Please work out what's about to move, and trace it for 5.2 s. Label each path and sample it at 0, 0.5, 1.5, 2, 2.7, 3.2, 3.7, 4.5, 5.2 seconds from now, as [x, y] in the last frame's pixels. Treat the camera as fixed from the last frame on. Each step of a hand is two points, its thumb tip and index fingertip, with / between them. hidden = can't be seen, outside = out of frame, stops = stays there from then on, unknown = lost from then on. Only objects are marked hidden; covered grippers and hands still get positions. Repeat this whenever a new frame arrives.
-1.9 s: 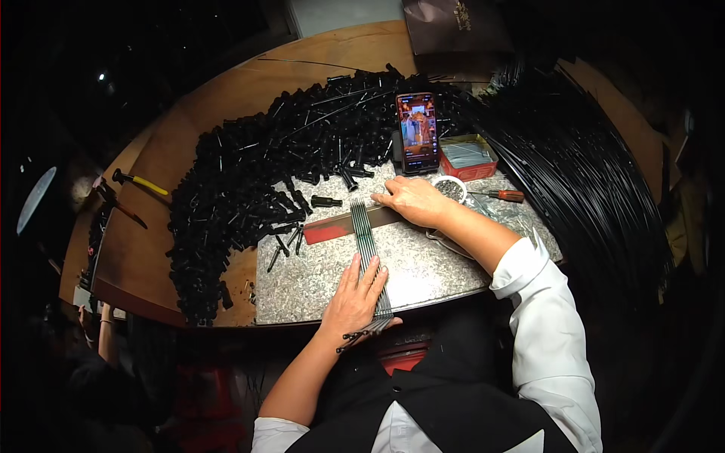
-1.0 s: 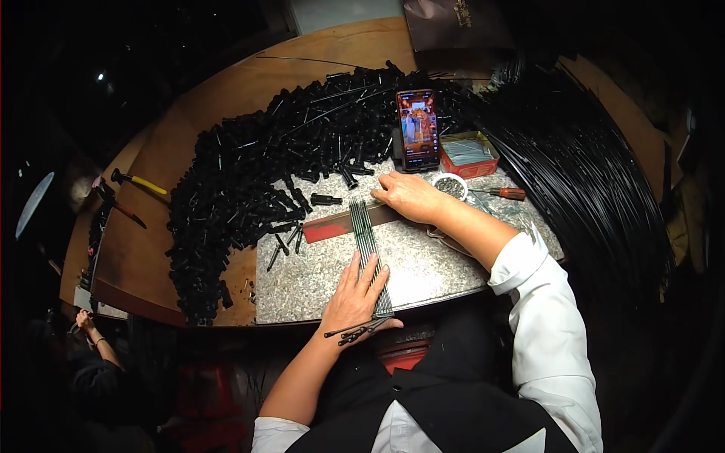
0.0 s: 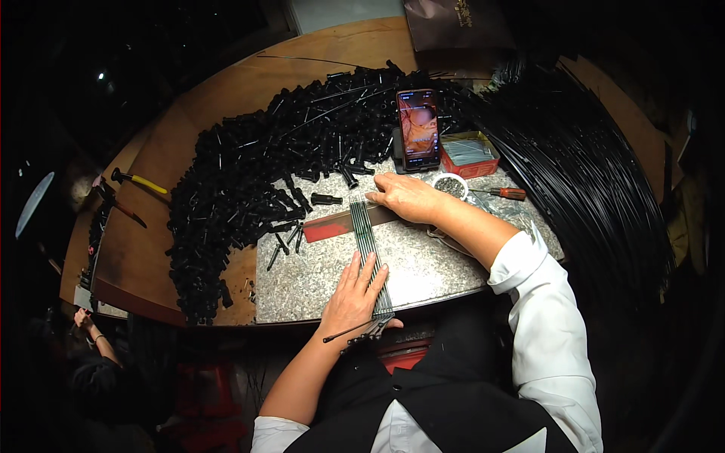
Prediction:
left hand: [399, 324]/[385, 267] [401, 322]/[385, 268] [372, 300]/[387, 266] [369, 301]/[384, 267] [397, 314]/[387, 267] unknown
right hand: [384, 201]/[369, 196] [414, 179]/[409, 175] [480, 148]/[479, 147] [439, 167]/[431, 163] [398, 195]/[396, 193] [397, 196]/[397, 194] [396, 197]/[395, 194] [384, 194]/[375, 188] [476, 148]/[474, 149]

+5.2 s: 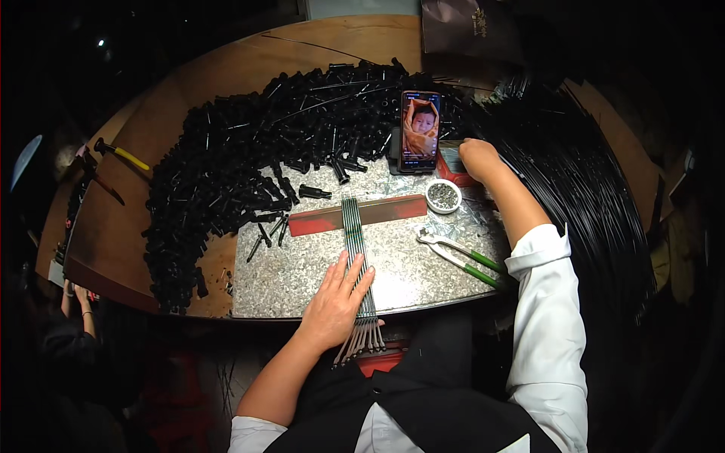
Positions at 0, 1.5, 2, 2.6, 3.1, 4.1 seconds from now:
thin metal wire: hidden [410, 298] [397, 311] [392, 317] [395, 320] hidden
right hand: [471, 157]/[468, 157] [453, 306]/[433, 290] [440, 317]/[416, 310] [438, 324]/[409, 312] [438, 316]/[421, 308] [423, 337]/[393, 320]

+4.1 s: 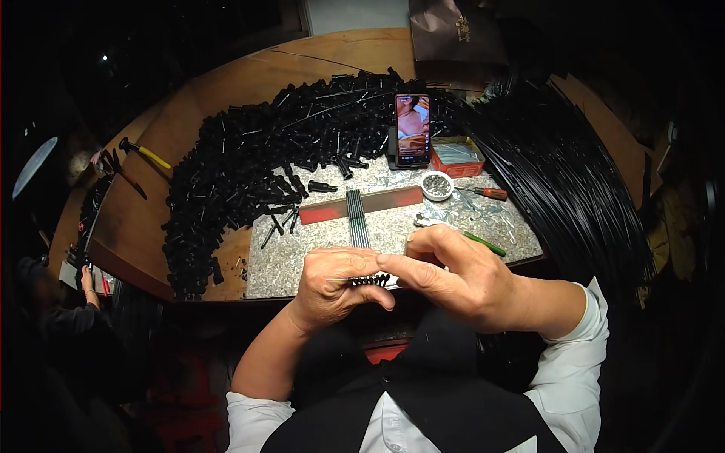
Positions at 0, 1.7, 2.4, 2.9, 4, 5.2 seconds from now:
bundle of black umbrella ribs: [360, 241] [354, 249] [361, 265] [414, 244] [378, 311] [374, 303]
thin metal wire: hidden hidden hidden hidden [401, 297] [373, 271]
left hand: [394, 306]/[389, 268] [371, 232]/[368, 235] [317, 262]/[338, 254] [413, 352]/[422, 334] [386, 272]/[391, 243] [355, 274]/[359, 265]

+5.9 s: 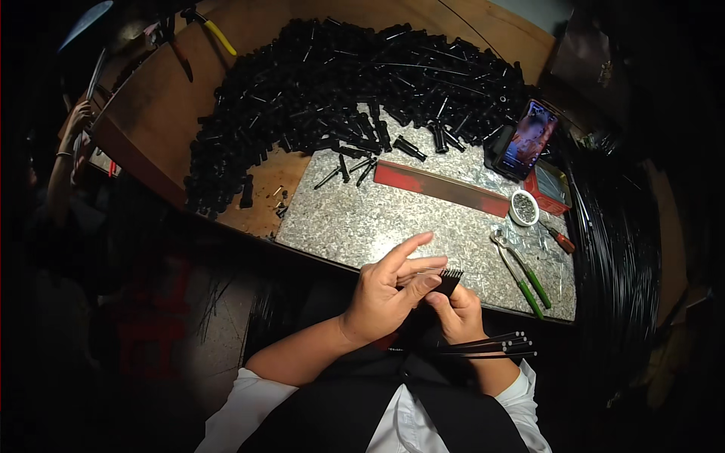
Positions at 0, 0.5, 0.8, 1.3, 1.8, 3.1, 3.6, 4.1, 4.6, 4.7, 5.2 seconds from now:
bundle of black umbrella ribs: [436, 308] [421, 305] [423, 301] [422, 299] [422, 298] [422, 300] [422, 300] [421, 300] [423, 299] stops
slim black plastic notch piece: hidden hidden hidden hidden [315, 166] [418, 234] [426, 240] stops
thin metal wire: [446, 273] [437, 266] [432, 262] [431, 261] [432, 261] [434, 252] [430, 252] stops
left hand: [429, 273]/[428, 238] [286, 154]/[287, 137] [293, 149]/[293, 127] [279, 150]/[281, 141] [327, 176]/[322, 159] [415, 229]/[426, 212] [423, 236]/[437, 219] [419, 244]/[428, 242] [420, 265]/[425, 243] stops
right hand: [428, 294]/[422, 291] [423, 290]/[416, 296] [418, 286]/[410, 293] [419, 287]/[409, 294] [420, 285]/[413, 293] [423, 277]/[414, 283] [420, 278]/[413, 283] [418, 280]/[411, 284] stops

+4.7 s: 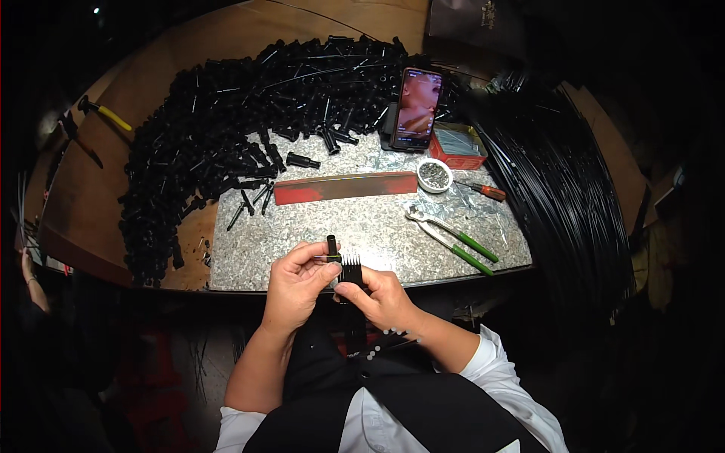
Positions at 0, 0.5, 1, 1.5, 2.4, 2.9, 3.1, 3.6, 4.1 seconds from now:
black plastic umbrella runner: [302, 161] [302, 161] [302, 161] [302, 161] [302, 161] [302, 161] [302, 161] [303, 159] [356, 215]
slim black plastic notch piece: [332, 250] [335, 249] [338, 250] [337, 249] [336, 253] [332, 250] [333, 253] [339, 252] [355, 249]
left hand: [336, 269]/[335, 249] [335, 268]/[338, 248] [339, 270]/[341, 251] [328, 262]/[346, 256] [324, 262]/[350, 252] [321, 257]/[347, 243] [322, 258]/[352, 245] [326, 259]/[353, 247] [343, 259]/[368, 246]
right hand: [339, 288]/[340, 286] [342, 289]/[341, 283] [343, 290]/[341, 283] [340, 285]/[342, 287] [336, 288]/[345, 295] [366, 209]/[376, 207] [328, 164]/[336, 159] [317, 165]/[323, 156] [371, 197]/[363, 195]

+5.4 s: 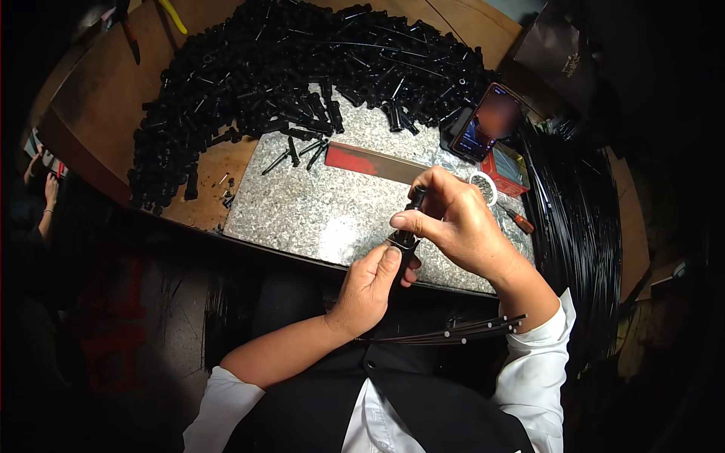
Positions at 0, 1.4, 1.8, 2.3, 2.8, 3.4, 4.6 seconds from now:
bundle of black umbrella ribs: [387, 283] [377, 291] [370, 292] [368, 288] [362, 286] [355, 281] [356, 280]
black plastic umbrella runner: [411, 217] [389, 216] [374, 211] [364, 214] [354, 214] [343, 205] [345, 202]
thin metal wire: hidden hidden hidden [376, 243] [370, 243] [359, 237] [367, 238]
left hand: [397, 249]/[415, 262] [368, 239]/[396, 242] [357, 240]/[385, 228] [355, 248]/[379, 233] [343, 249]/[366, 233] [330, 234]/[354, 219] [339, 231]/[361, 219]
right hand: [401, 221]/[420, 202] [384, 263]/[393, 225] [372, 256]/[373, 268] [376, 256]/[365, 275] [371, 259]/[364, 279] [366, 255]/[362, 276] [363, 253]/[356, 270]

